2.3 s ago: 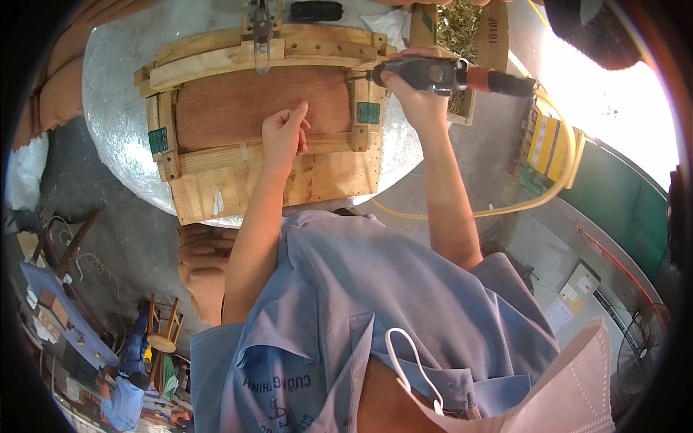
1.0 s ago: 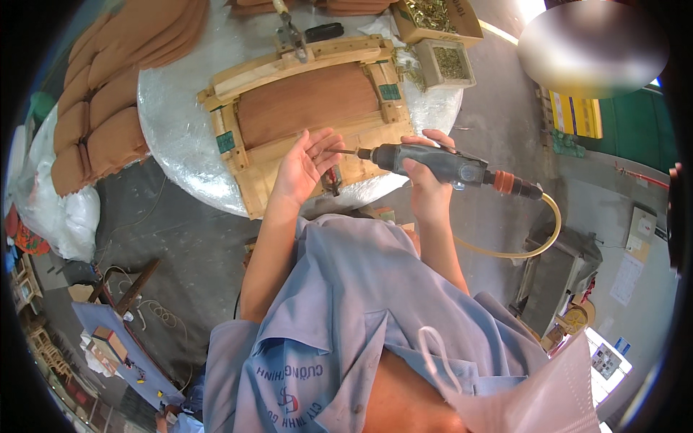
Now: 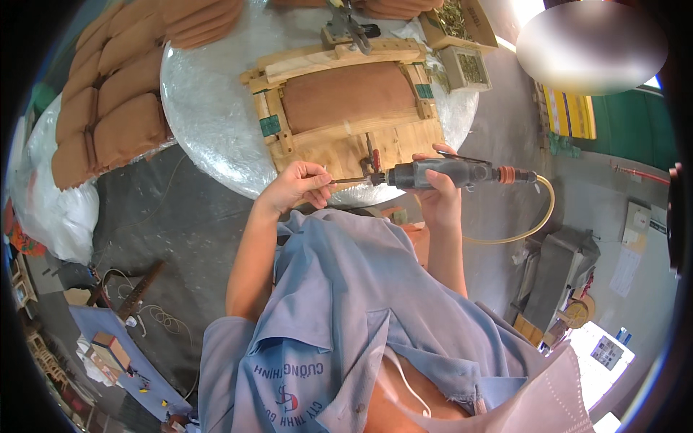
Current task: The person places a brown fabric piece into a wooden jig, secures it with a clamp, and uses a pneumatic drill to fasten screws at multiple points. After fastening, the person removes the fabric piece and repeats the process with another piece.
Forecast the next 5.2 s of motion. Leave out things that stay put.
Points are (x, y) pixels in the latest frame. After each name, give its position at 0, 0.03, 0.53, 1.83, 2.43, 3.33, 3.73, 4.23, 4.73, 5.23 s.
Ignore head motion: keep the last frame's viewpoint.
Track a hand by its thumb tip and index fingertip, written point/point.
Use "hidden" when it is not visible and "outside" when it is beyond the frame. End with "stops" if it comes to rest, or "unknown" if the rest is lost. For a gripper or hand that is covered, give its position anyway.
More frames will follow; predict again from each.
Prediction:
pneumatic drill with yellow hose: (447, 173) (447, 171) (415, 87) (322, 70) (320, 76) (297, 39) (309, 46) (402, 104) (407, 135) (413, 131)
left hand: (328, 174)/(329, 185) (328, 173)/(330, 185) (275, 94)/(268, 104) (289, 93)/(280, 101) (288, 93)/(281, 101) (290, 95)/(279, 102) (279, 94)/(275, 102) (252, 114)/(281, 101) (266, 115)/(286, 104) (285, 119)/(292, 121)
right hand: (430, 173)/(434, 145) (429, 171)/(434, 143) (363, 93)/(385, 57) (283, 84)/(292, 57) (283, 89)/(292, 60) (270, 66)/(277, 47) (281, 70)/(286, 46) (350, 108)/(371, 79) (352, 134)/(377, 99) (366, 129)/(391, 97)

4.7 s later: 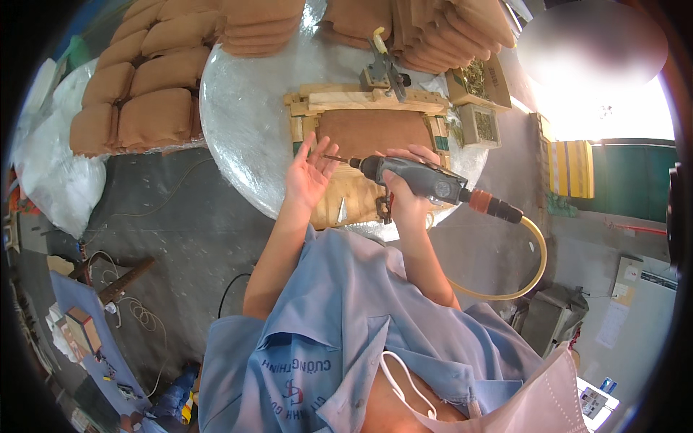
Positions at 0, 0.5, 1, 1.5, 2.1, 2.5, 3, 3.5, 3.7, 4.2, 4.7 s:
pneumatic drill with yellow hose: (431, 182) (436, 179) (431, 164) (383, 114) (368, 111) (368, 112) (346, 80) (339, 87) (402, 118) (473, 220) (458, 172)
left hand: (301, 143)/(320, 137) (317, 151)/(323, 154) (320, 147)/(326, 153) (319, 139)/(288, 130) (322, 139)/(292, 132) (322, 139)/(292, 132) (322, 138)/(291, 131) (321, 138)/(290, 130) (320, 137)/(290, 130) (310, 137)/(279, 139) (303, 134)/(272, 143)
right hand: (384, 174)/(410, 147) (396, 172)/(422, 148) (387, 160)/(411, 134) (343, 119)/(358, 96) (332, 119)/(345, 96) (333, 120)/(346, 95) (319, 103)/(327, 83) (316, 109)/(322, 88) (369, 119)/(385, 99) (487, 218)/(478, 212) (473, 173)/(459, 162)

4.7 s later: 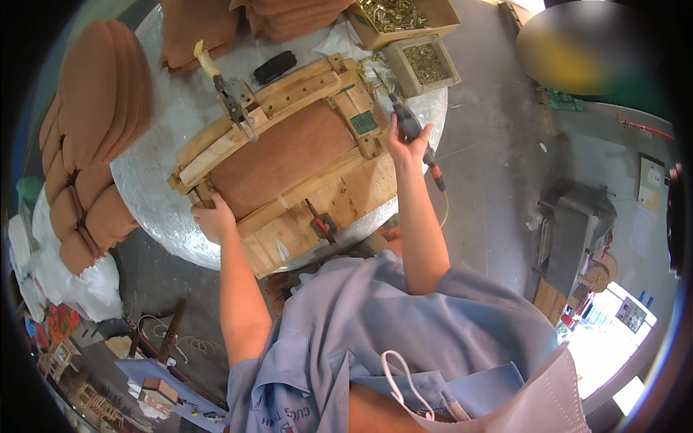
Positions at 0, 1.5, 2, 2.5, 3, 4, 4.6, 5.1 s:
curved wooden jig bar: (260, 121) (260, 121) (260, 121) (260, 121) (257, 118) (207, 204) (191, 221) (190, 220)
left hand: (213, 189)/(196, 209) (215, 190)/(200, 209) (218, 190)/(203, 208) (217, 188)/(201, 207) (244, 178)/(204, 165) (211, 262)/(197, 262) (200, 237)/(199, 237) (203, 237)/(191, 239)
right hand: (433, 126)/(411, 117) (257, 50)/(259, 42) (182, 27)/(174, 34) (303, 215)/(303, 211) (324, 240)/(325, 238) (292, 211)/(290, 191) (308, 162)/(311, 165) (297, 145)/(305, 149)

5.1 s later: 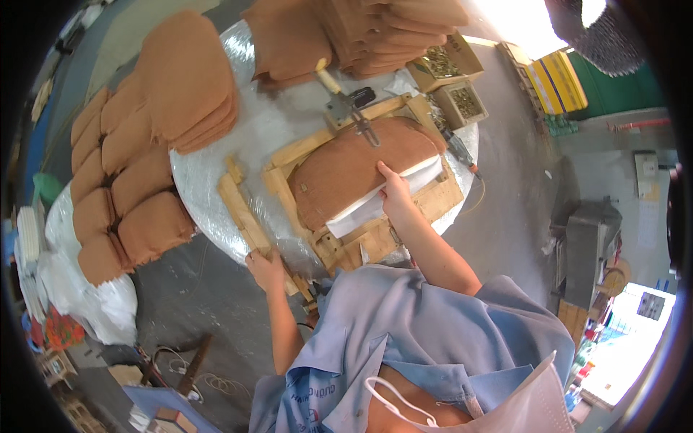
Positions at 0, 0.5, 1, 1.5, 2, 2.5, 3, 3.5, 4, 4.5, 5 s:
brown fabric-covered pad: (363, 168) (405, 200) (329, 204) (292, 213) (280, 4) (279, 30) stops
brown fabric-covered pad: (185, 74) (185, 74) (185, 74) (185, 74) (185, 74) (185, 74) (185, 74) (185, 74) (174, 69) (175, 64) (294, 180)
curved wooden jig bar: (258, 233) (257, 232) (252, 228) (246, 223) (239, 216) stops
left hand: (276, 248)/(258, 251) (272, 248)/(255, 245) (304, 157)/(329, 149) (274, 183)/(284, 177) (308, 143)/(282, 131) (307, 171)/(285, 150) (310, 171)/(287, 149) (310, 171)/(288, 148) (313, 171)/(290, 150) (313, 169)/(292, 151) (311, 172)/(289, 157)
right hand: (380, 163)/(382, 169) (415, 190)/(419, 186) (361, 352)/(348, 328) (381, 239)/(364, 234) (317, 42)/(309, 42) (304, 49)/(305, 52) (291, 55)/(291, 61) (273, 64)/(275, 71) (209, 95)/(217, 108) (202, 84)/(208, 87) (411, 228)/(398, 197)

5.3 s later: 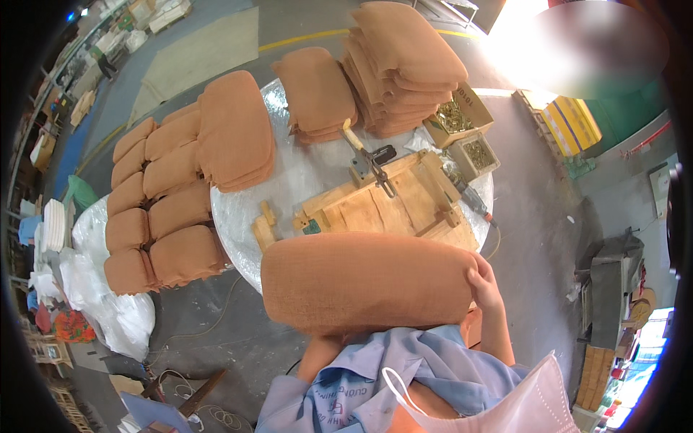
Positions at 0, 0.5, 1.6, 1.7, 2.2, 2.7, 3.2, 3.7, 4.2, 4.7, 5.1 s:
brown fabric-covered pad: (368, 281) (342, 317) (357, 283) (366, 316) (353, 305) (372, 271) (387, 261) (390, 237) (383, 226) (400, 218) (420, 207)
left hand: (335, 289)/(334, 276) (261, 350)/(261, 322) (307, 252)/(322, 239) unknown
right hand: (465, 270)/(455, 255) (431, 261)/(420, 263) (441, 359)/(423, 293) (417, 334)/(406, 276) (407, 284)/(413, 248) (462, 253)/(448, 247) (464, 240)/(454, 237) (458, 216)/(447, 215) (441, 203)/(434, 204) (473, 215)/(464, 211) (487, 210)/(477, 205)

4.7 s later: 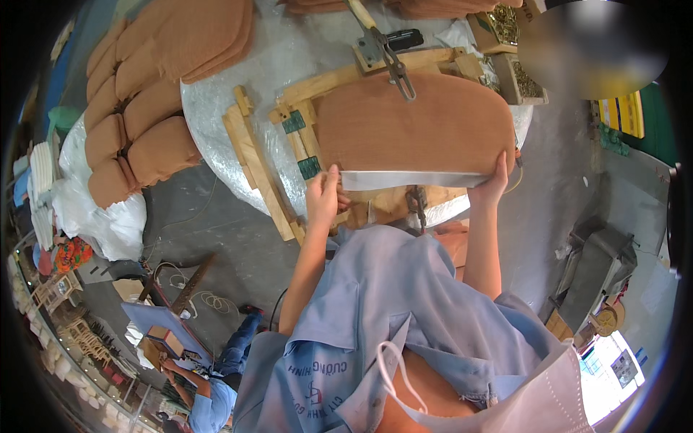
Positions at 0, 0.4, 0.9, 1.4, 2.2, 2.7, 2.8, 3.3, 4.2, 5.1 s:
brown fabric-covered pad: (414, 128) (444, 120) (398, 121) (398, 118) (402, 111) (392, 110) (386, 113) (387, 112) (388, 115) (380, 121)
wooden flap with green hinges: hidden hidden hidden hidden (486, 92) (474, 89) (471, 85) (474, 82) (472, 80) (469, 79)
left hand: (335, 169)/(336, 175) (327, 149)/(293, 117) (309, 154)/(290, 137) (306, 150)/(288, 133) (411, 180)/(391, 162) (463, 106)/(450, 80) (459, 98)/(443, 74) (460, 96)/(446, 71) (457, 79)/(438, 62) (435, 92)/(427, 78)
right hand: (506, 152)/(495, 139) (524, 154)/(513, 139) (481, 126)/(464, 117) (472, 120)/(452, 113) (471, 132)/(484, 107) (472, 111)/(471, 101) (472, 101)/(469, 96) (467, 87)/(469, 92) (464, 75)/(468, 90) (452, 92)/(455, 89)

